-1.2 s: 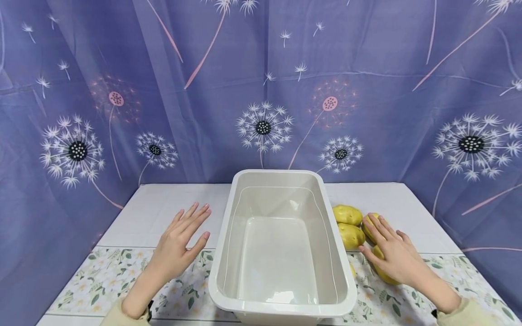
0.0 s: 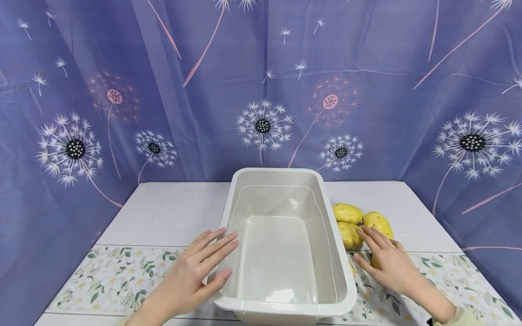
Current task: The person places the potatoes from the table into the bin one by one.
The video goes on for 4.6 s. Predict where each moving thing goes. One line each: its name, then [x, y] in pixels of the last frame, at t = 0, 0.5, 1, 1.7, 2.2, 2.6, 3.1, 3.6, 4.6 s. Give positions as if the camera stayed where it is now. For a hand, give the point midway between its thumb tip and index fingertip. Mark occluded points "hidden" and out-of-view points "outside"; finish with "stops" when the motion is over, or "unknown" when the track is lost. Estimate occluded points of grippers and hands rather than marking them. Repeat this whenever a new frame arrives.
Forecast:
left hand: [237, 255] [243, 264] [244, 267] [244, 267] [245, 266] [244, 266] [244, 265] [243, 266] [246, 269]
right hand: [358, 243] [354, 247] [352, 256] [346, 269] [340, 274] [346, 271] [351, 267] [342, 267] [341, 271]

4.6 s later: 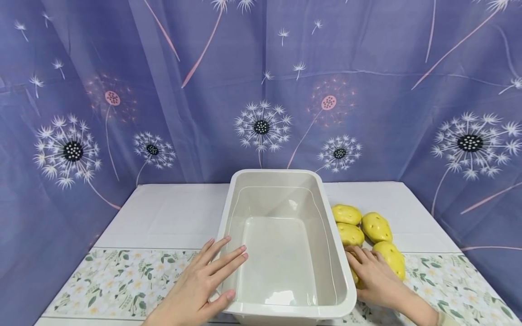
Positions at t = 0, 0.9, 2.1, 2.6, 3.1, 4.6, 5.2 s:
yellow potato: [355, 273] [356, 274] [357, 272] [357, 269] [357, 265] [363, 252] [364, 247]
left hand: [245, 271] [253, 278] unknown
right hand: [340, 273] [340, 272] [345, 269] [347, 265] [348, 263] [357, 251] [359, 246]

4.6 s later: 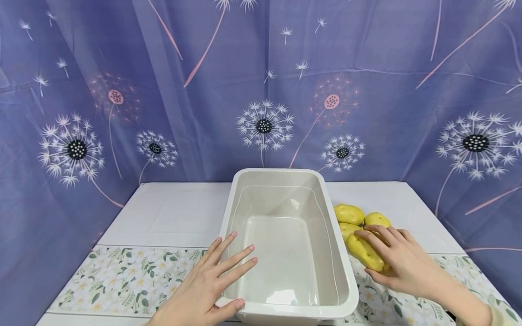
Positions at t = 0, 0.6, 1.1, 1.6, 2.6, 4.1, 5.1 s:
yellow potato: [365, 253] [366, 248] [368, 244] [369, 241] [356, 238] [333, 236] [313, 234]
right hand: [359, 251] [361, 247] [364, 241] [365, 237] [348, 240] [328, 239] [309, 238]

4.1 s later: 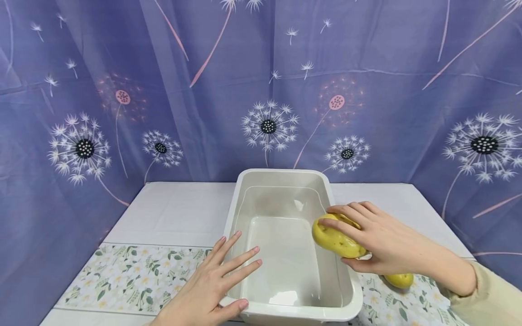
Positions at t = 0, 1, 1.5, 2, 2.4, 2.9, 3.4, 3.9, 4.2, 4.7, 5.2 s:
yellow potato: [338, 237] [317, 234] [311, 229] [303, 226] [300, 225] [297, 223] [294, 223] [293, 226] [293, 226] [294, 218] [295, 209]
right hand: [332, 240] [313, 239] [308, 232] [300, 230] [296, 231] [294, 229] [290, 229] [289, 233] [289, 232] [291, 224] [293, 214]

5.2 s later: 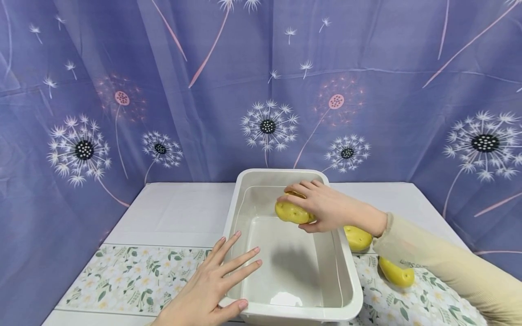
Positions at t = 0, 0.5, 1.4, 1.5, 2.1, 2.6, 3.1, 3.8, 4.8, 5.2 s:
yellow potato: [294, 209] [296, 202] [295, 194] [296, 193] [296, 192] [262, 244] stops
right hand: [292, 214] [293, 206] [293, 198] [293, 197] [293, 196] [293, 195] [297, 197] [304, 198] [321, 199] [328, 199]

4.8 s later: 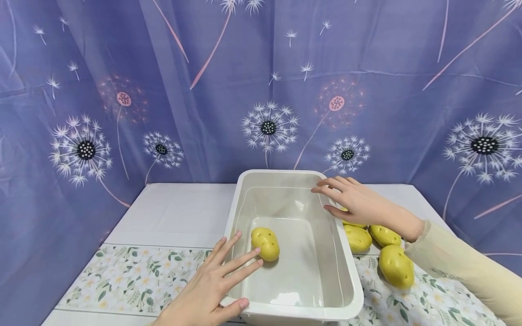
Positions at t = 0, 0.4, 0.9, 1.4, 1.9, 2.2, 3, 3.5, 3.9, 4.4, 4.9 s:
right hand: [321, 200] [328, 200] [338, 206] [344, 213] [348, 215] [354, 219] [357, 230] [357, 233] [356, 233] [354, 235] [353, 238]

